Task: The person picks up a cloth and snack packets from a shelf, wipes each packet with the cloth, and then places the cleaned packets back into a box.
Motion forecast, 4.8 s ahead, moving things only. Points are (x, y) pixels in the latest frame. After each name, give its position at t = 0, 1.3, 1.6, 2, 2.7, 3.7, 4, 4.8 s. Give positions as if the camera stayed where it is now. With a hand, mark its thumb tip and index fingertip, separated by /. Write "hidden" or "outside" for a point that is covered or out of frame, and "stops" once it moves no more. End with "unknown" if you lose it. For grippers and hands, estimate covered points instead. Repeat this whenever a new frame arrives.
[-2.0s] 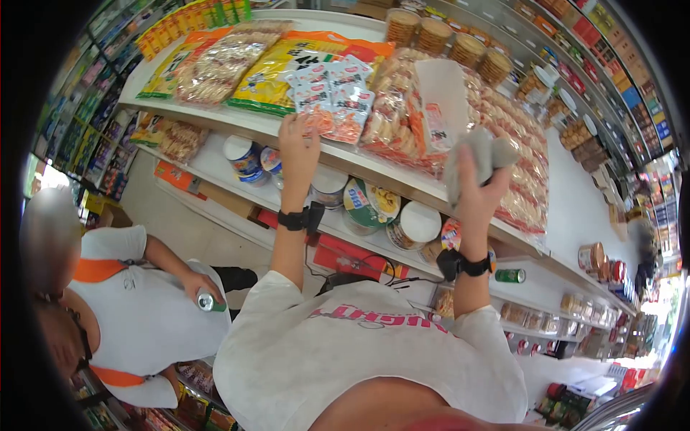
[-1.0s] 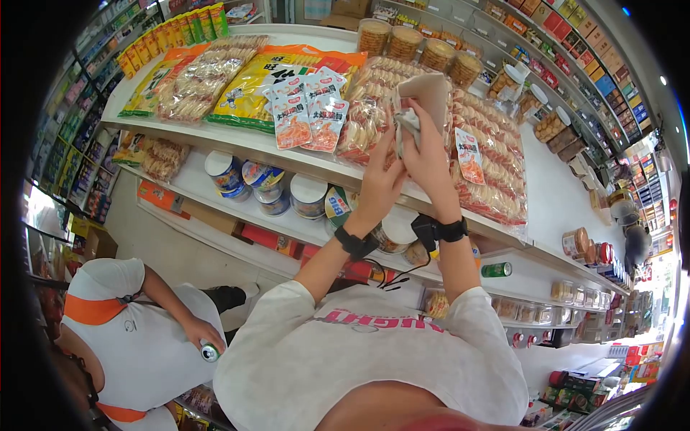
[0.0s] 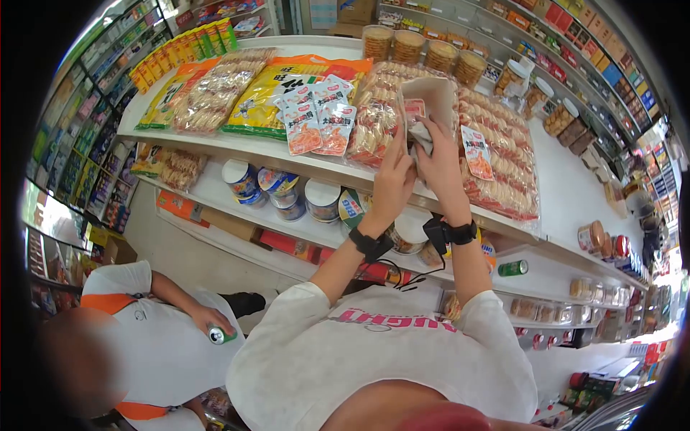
grey cloth: (420, 135) (449, 252) (487, 265) (490, 297) (480, 296) (471, 250) (422, 256) (499, 160)
white and orange snack packet bunch: (415, 111) (454, 296) (475, 285) (491, 290) (489, 279) (447, 236) (419, 214) (306, 198)
left hand: (415, 167)/(412, 154) (461, 269)/(464, 257) (476, 282)/(479, 271) (502, 295)/(498, 285) (505, 291)/(498, 256) (447, 220)/(439, 203) (430, 212)/(431, 199) (303, 184)/(306, 178)
right hand: (420, 143)/(424, 117) (463, 248)/(462, 228) (489, 279)/(479, 270) (490, 304)/(489, 300) (482, 310)/(485, 303) (455, 252)/(459, 252) (422, 262)/(424, 240) (354, 162)/(353, 134)

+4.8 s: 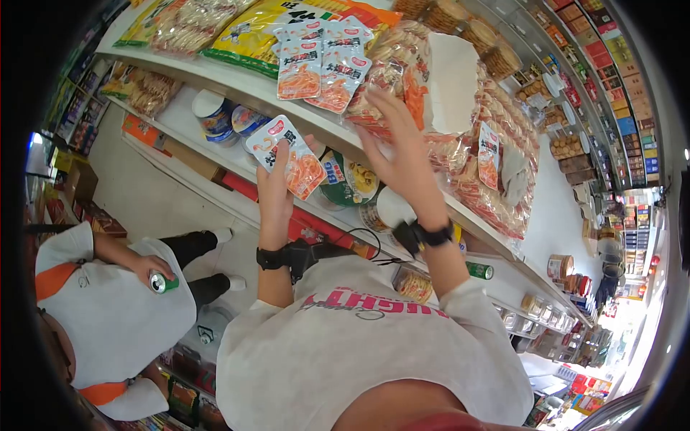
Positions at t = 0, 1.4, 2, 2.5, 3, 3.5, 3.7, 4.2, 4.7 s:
white and orange snack packet bunch: (286, 157) (240, 170) (244, 167) (245, 162) (244, 175) (253, 169) (246, 175) (249, 165) (249, 166)
left hand: (286, 141)/(292, 132) (223, 161)/(240, 144) (235, 159)/(248, 143) (210, 157)/(255, 127) (224, 161)/(244, 145) (218, 157)/(252, 137) (212, 163)/(248, 136) (240, 157)/(264, 136) (244, 158)/(255, 146)
right hand: (362, 134)/(371, 99) (302, 118)/(296, 102) (322, 99)/(325, 89) (267, 199)/(249, 196) (330, 98)/(330, 87) (299, 135)/(287, 118) (269, 212)/(252, 200) (275, 222)/(258, 195) (311, 97)/(314, 79)

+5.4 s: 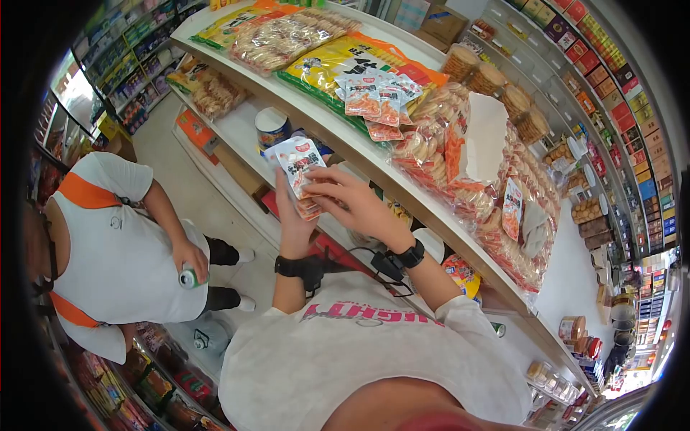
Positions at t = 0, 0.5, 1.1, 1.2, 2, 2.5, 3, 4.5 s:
white and orange snack packet bunch: (300, 175) (303, 178) (304, 174) (299, 177) (307, 175) (295, 170) (302, 172) (392, 196)
left hand: (277, 167)/(311, 153) (293, 168)/(308, 159) (289, 168)/(316, 154) (289, 175)/(309, 162) (298, 166)/(315, 159) (288, 171)/(307, 161) (299, 169)/(314, 161) (380, 205)/(364, 170)
right hand: (320, 203)/(308, 190) (378, 135)/(384, 121) (327, 196)/(317, 181) (322, 204)/(311, 187) (381, 134)/(380, 119) (342, 177)/(336, 165) (373, 150)/(376, 143) (383, 220)/(394, 189)

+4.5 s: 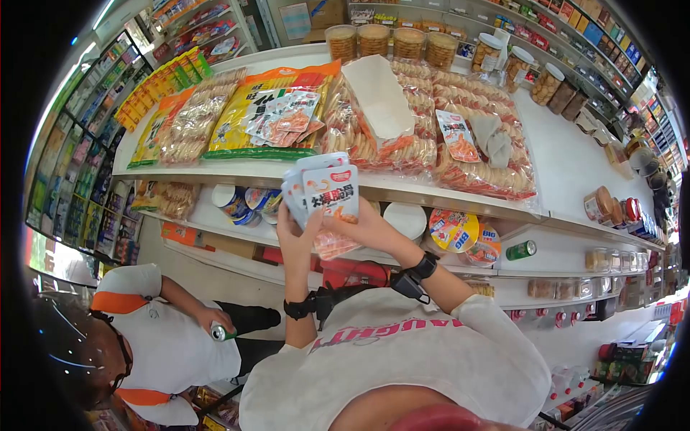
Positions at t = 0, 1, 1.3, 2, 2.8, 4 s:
white and orange snack packet bunch: (326, 200) (324, 153) (331, 146) (348, 148) (366, 284) (310, 384)
left hand: (319, 213)/(296, 193) (302, 198)/(287, 190) (301, 251)/(302, 248) (331, 255)/(324, 262) (332, 315)/(332, 297) (309, 379)/(310, 379)
right hand: (325, 225)/(324, 193) (328, 168)/(338, 143) (328, 167)/(341, 144) (331, 172)/(338, 153) (362, 309)/(360, 284) (353, 326)/(356, 323)

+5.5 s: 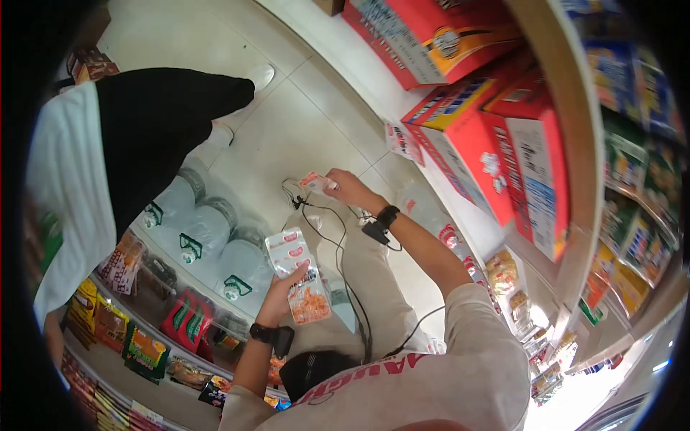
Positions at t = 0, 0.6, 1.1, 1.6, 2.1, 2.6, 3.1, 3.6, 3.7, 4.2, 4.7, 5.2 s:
white and orange snack packet bunch: (298, 275) (253, 349) outside hidden hidden hidden hidden hidden hidden hidden hidden hidden
white and orange snack packet: (317, 183) (410, 253) (599, 399) hidden hidden hidden hidden hidden hidden hidden hidden hidden
white and orange snack packet: (404, 142) (405, 137) (535, 292) outside outside outside hidden hidden hidden hidden hidden hidden
left hand: (303, 265)/(308, 260) (264, 348)/(256, 319) unknown
right hand: (329, 190)/(325, 183) (412, 163)/(414, 148) (589, 413)/(592, 388) unknown

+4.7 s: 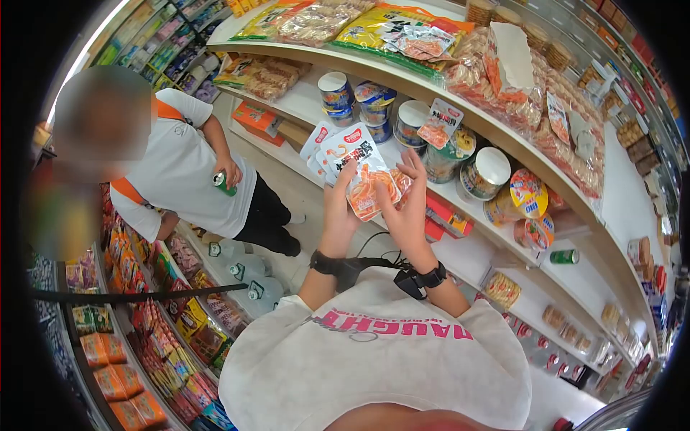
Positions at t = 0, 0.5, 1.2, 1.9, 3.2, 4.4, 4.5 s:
white and orange snack packet bunch: (354, 169) (406, 147) (426, 102) (416, 53) (427, 58) (548, 100) (560, 111)
left hand: (350, 164)/(352, 153) (424, 156)/(410, 138) (431, 116)/(424, 80) (425, 70)/(417, 49) (418, 36)/(422, 35) (474, 62)/(473, 47) (496, 73)/(492, 50)
right hand: (382, 183)/(404, 158) (439, 163)/(445, 134) (425, 121)/(441, 72) (418, 76)/(428, 51) (417, 75)/(432, 48) (521, 97)/(536, 88) (533, 105)/(546, 100)

